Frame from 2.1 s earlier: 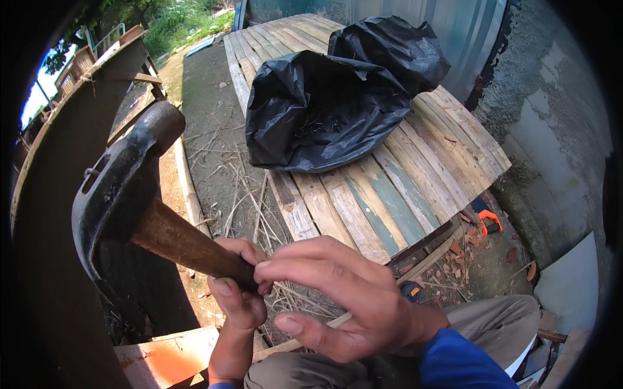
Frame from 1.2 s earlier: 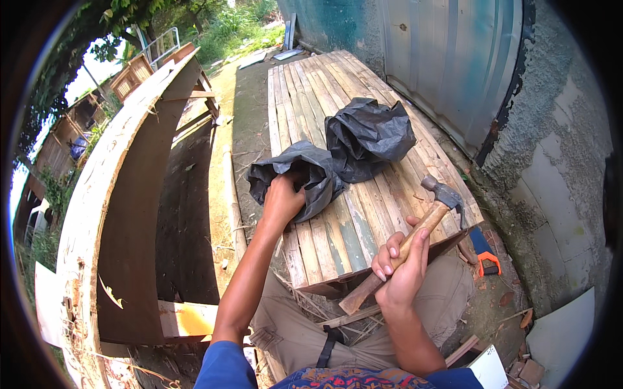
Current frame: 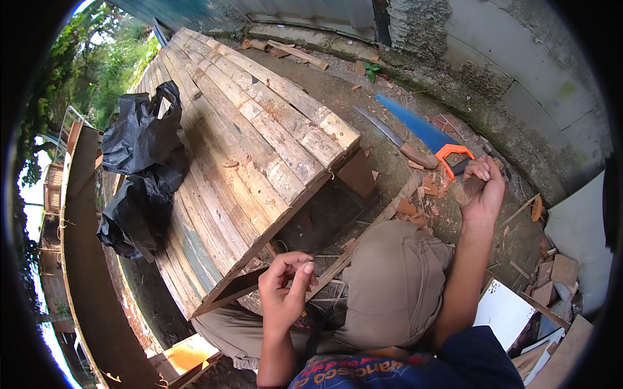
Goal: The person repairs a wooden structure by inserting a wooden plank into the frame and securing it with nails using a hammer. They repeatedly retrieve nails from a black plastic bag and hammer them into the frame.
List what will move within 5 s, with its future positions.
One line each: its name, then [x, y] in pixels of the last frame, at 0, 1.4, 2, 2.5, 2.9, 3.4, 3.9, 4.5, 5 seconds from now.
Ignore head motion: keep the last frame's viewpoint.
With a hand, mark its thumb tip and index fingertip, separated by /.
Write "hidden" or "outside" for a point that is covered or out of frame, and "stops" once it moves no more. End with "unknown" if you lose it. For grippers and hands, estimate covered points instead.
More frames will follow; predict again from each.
claw hammer with wooden handle: [473, 183] [386, 149] [353, 144] [332, 149] [327, 157] [325, 163] [323, 172] [326, 167] [329, 162]
left hand: [309, 264]/[308, 259] [310, 166]/[309, 164] [310, 168]/[309, 165] [308, 172]/[305, 169] [311, 172]/[309, 168] [310, 177]/[304, 173] stops
right hand: [491, 155]/[485, 155] [387, 157]/[381, 154] [360, 156]/[358, 153] [347, 159]/[348, 159] [344, 167]/[346, 164] [346, 172]/[342, 161] [352, 177]/[341, 166] [347, 178]/[343, 167] [351, 172]/[342, 163]

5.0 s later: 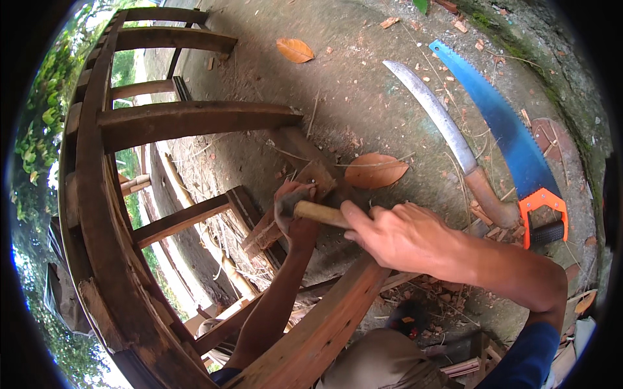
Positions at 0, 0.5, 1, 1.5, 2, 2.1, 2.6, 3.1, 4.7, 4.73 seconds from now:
claw hammer with wooden handle: [321, 214] [316, 210] [305, 230] [298, 236] [303, 228] [312, 211] [312, 217] [335, 179] [284, 219] [301, 211]
left hand: [312, 192]/[309, 187] [316, 195]/[308, 190] [321, 199]/[313, 192] [323, 201]/[317, 194] [322, 201]/[312, 191] [322, 200]/[298, 184] [319, 208]/[291, 187] [320, 199]/[288, 181] [324, 199]/[292, 176] [324, 199]/[291, 176]
right hand: [357, 240]/[348, 210] [356, 236]/[351, 207] [367, 240]/[347, 208] [359, 243]/[341, 208] [362, 241]/[343, 206] [363, 238]/[349, 203] [362, 232]/[348, 203] [363, 204]/[373, 182] [330, 230]/[351, 207] [334, 224]/[356, 204]

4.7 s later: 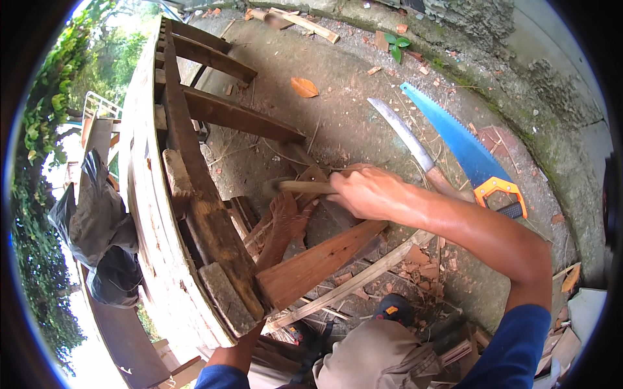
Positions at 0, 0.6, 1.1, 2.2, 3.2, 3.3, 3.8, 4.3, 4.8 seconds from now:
claw hammer with wooden handle: [306, 187] [292, 193] [310, 177] [322, 180] [313, 166] [322, 184] [337, 148] [364, 162] [364, 162]
right hand: [329, 197]/[345, 185] [331, 198]/[345, 187] [337, 192]/[351, 182] [340, 198]/[354, 188] [342, 187]/[356, 182] [339, 194]/[349, 182] [349, 174]/[364, 173] [339, 158]/[335, 176] [347, 165]/[333, 178]

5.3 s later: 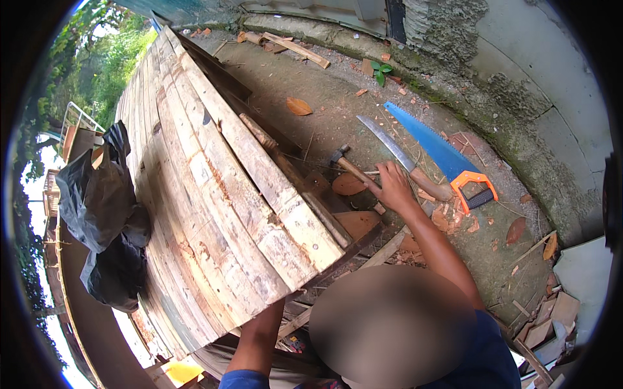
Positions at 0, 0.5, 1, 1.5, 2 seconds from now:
claw hammer with wooden handle: [358, 174] [399, 184] [447, 137] [245, 133] [451, 102]
left hand: [318, 213]/[288, 190] [303, 217]/[278, 200] [333, 295]/[319, 252] [213, 242]/[181, 208] [258, 182]/[230, 127]
right hand: [371, 180]/[378, 165] [395, 192]/[404, 187] [434, 198]/[436, 170] [300, 231]/[313, 158] [446, 244]/[469, 162]

